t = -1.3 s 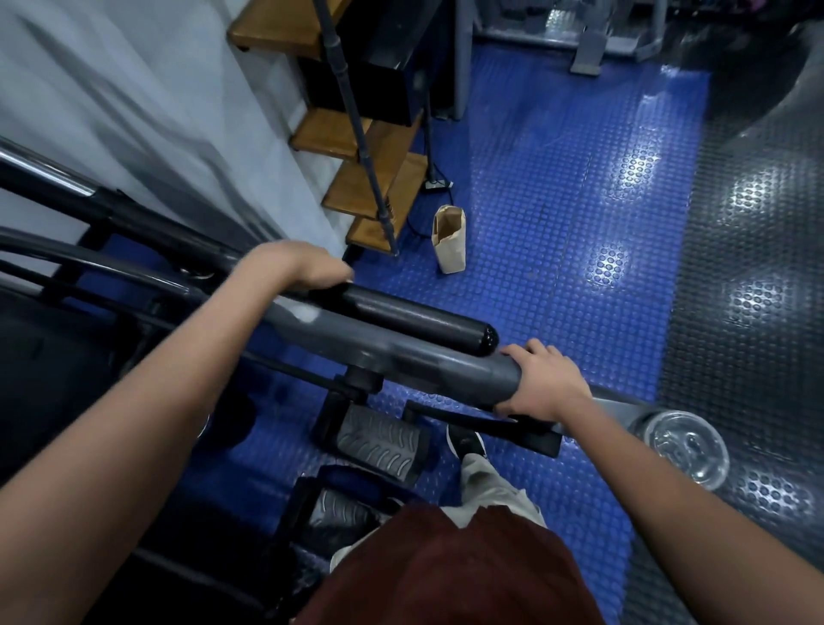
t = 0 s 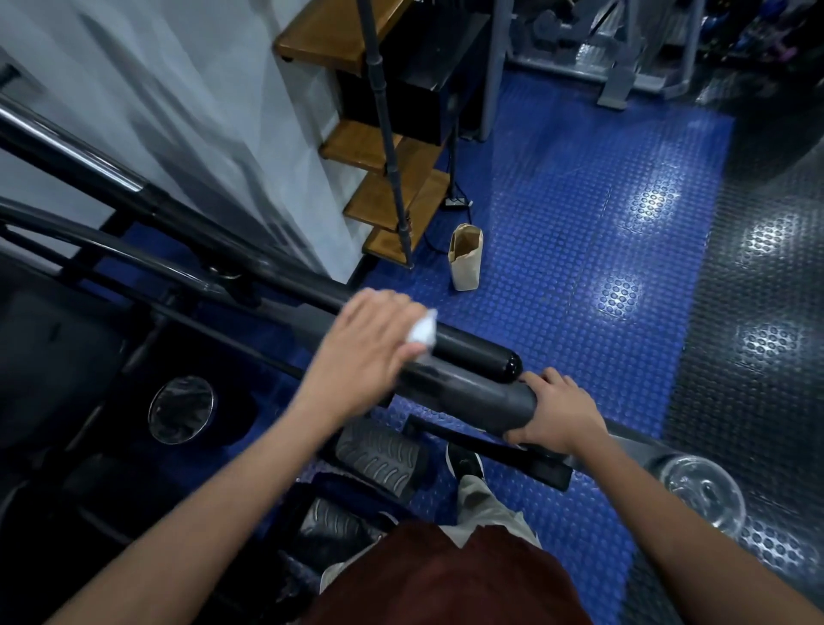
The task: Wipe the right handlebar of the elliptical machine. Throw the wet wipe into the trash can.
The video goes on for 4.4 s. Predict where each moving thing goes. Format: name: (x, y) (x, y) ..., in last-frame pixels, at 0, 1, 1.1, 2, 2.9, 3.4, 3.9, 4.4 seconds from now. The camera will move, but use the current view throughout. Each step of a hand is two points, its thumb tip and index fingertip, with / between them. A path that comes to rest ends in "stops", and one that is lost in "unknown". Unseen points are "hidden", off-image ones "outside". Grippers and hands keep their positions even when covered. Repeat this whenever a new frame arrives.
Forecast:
white wet wipe: (422, 330) (153, 309) (93, 344) outside outside outside (110, 430) (163, 413)
left hand: (418, 341)/(419, 317) (94, 288)/(144, 298) (17, 329)/(85, 335) outside outside outside (95, 446)/(93, 443) (151, 426)/(153, 424)
right hand: (500, 436)/(513, 375) (160, 330)/(199, 310) (109, 347)/(167, 329) outside outside outside (116, 411)/(118, 412) (168, 401)/(167, 402)

